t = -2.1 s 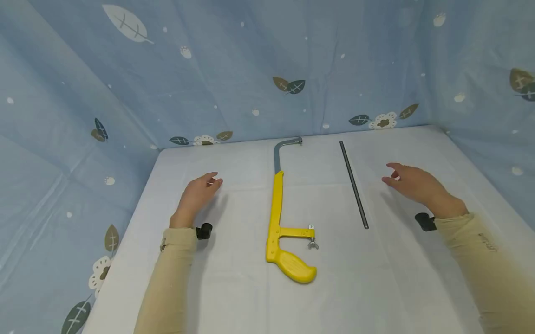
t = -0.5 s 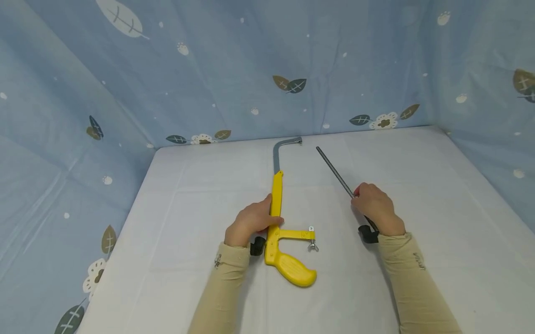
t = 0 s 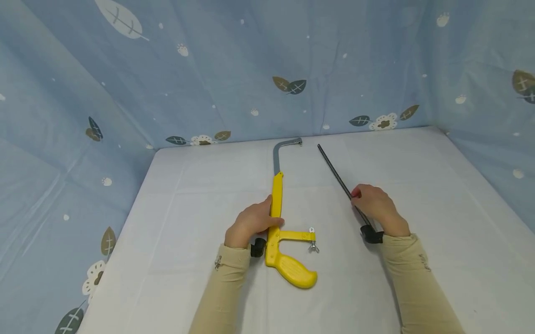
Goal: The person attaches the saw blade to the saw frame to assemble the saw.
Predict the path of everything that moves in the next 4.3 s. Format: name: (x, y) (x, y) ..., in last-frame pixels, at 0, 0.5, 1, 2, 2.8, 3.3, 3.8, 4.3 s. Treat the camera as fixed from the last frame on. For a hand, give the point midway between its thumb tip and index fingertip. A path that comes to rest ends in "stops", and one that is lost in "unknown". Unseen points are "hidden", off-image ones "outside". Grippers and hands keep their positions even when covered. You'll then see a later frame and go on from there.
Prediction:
metal saw blade: (344, 187) (334, 171) (323, 171) (308, 184) stops
right hand: (354, 200) (337, 182) (323, 182) (309, 192) stops

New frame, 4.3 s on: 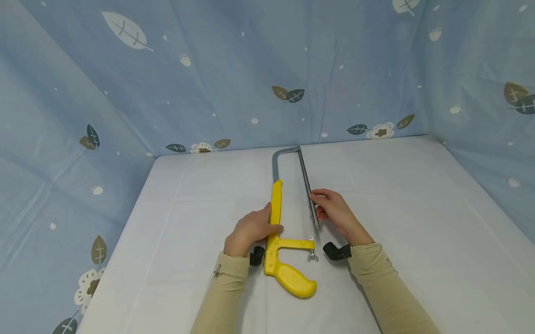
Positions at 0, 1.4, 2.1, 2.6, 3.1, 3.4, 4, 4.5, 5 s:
right hand: (309, 195) (307, 203) (307, 203) (309, 199) (310, 222) (312, 243) (319, 263) (314, 264) (314, 266)

